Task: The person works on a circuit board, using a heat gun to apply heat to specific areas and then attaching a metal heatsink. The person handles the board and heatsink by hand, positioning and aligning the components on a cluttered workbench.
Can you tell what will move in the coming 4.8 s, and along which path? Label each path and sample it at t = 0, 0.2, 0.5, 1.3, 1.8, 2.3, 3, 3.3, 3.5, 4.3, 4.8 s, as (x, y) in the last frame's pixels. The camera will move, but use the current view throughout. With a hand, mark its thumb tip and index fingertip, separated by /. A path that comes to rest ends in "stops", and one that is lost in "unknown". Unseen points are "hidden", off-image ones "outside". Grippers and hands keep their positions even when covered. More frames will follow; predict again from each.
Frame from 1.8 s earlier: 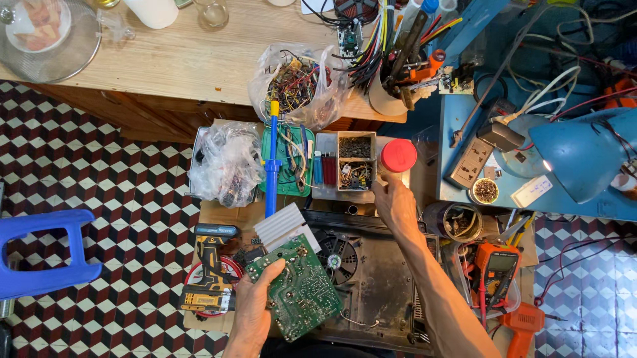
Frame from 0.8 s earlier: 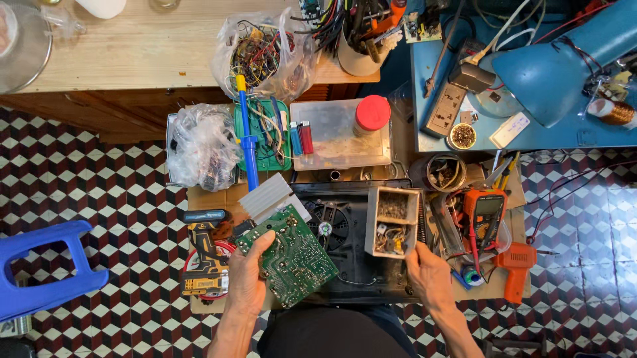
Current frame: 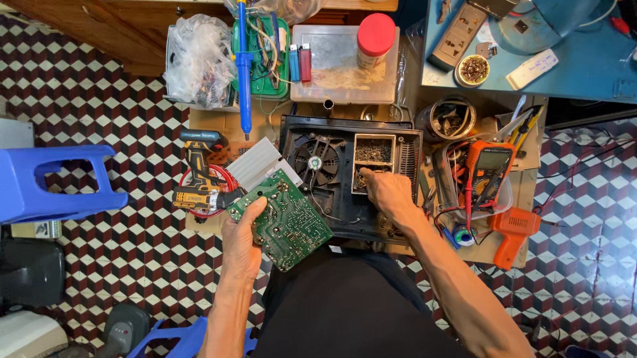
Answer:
green circuit board with metal heatsink: (278, 214) (275, 217) (280, 214) (285, 205) (284, 202) (286, 199) (280, 197) (280, 196) (281, 196) (289, 199) (292, 199)
left hand: (259, 201)/(258, 188) (257, 207)/(257, 194) (262, 201)/(264, 189) (266, 191)/(267, 180) (267, 188)/(267, 176) (271, 187)/(272, 178) (265, 184)/(267, 175) (266, 183)/(267, 176) (267, 183)/(269, 176) (275, 186)/(276, 180) (278, 186)/(279, 181)
right hand: (366, 177)/(371, 181) (369, 173)/(371, 174) (377, 179)/(374, 173) (368, 180)/(368, 172) (369, 178)/(366, 170) (370, 178)/(372, 180) (371, 178)/(371, 174) (369, 170)/(370, 171) (373, 176)/(372, 173) (387, 176)/(386, 181) (387, 175)/(384, 173)

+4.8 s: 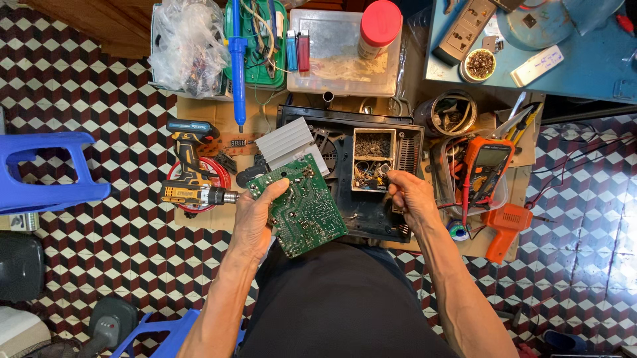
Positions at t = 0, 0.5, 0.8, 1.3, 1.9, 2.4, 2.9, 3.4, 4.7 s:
green circuit board with metal heatsink: (296, 199) (296, 203) (298, 205) (297, 208) (310, 199) (347, 207) (384, 215) (356, 166) (374, 200)
orange digital multimeter: (486, 169) (486, 169) (486, 169) (486, 169) (486, 169) (493, 177) (493, 168) (504, 188) (490, 171)
left hand: (282, 185)/(283, 180) (282, 188)/(283, 178) (285, 190)/(284, 182) (285, 194)/(286, 186) (301, 183)/(301, 173) (337, 190)/(334, 176) (375, 197)/(371, 190) (347, 150)/(345, 141) (374, 180)/(371, 175)
right hand: (391, 175)/(388, 173) (391, 174)/(385, 172) (391, 190)/(386, 185) (390, 201)/(379, 182) (458, 220)/(450, 224) (464, 195)/(526, 186) (469, 191)/(524, 173) (472, 228)/(503, 210) (464, 193)/(526, 179)

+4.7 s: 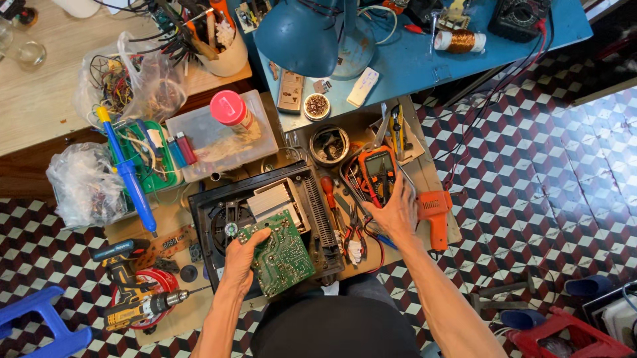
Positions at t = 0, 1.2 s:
orange digital multimeter: (379, 175) (384, 201)
right hand: (364, 203)/(405, 169) (371, 228)/(400, 189)

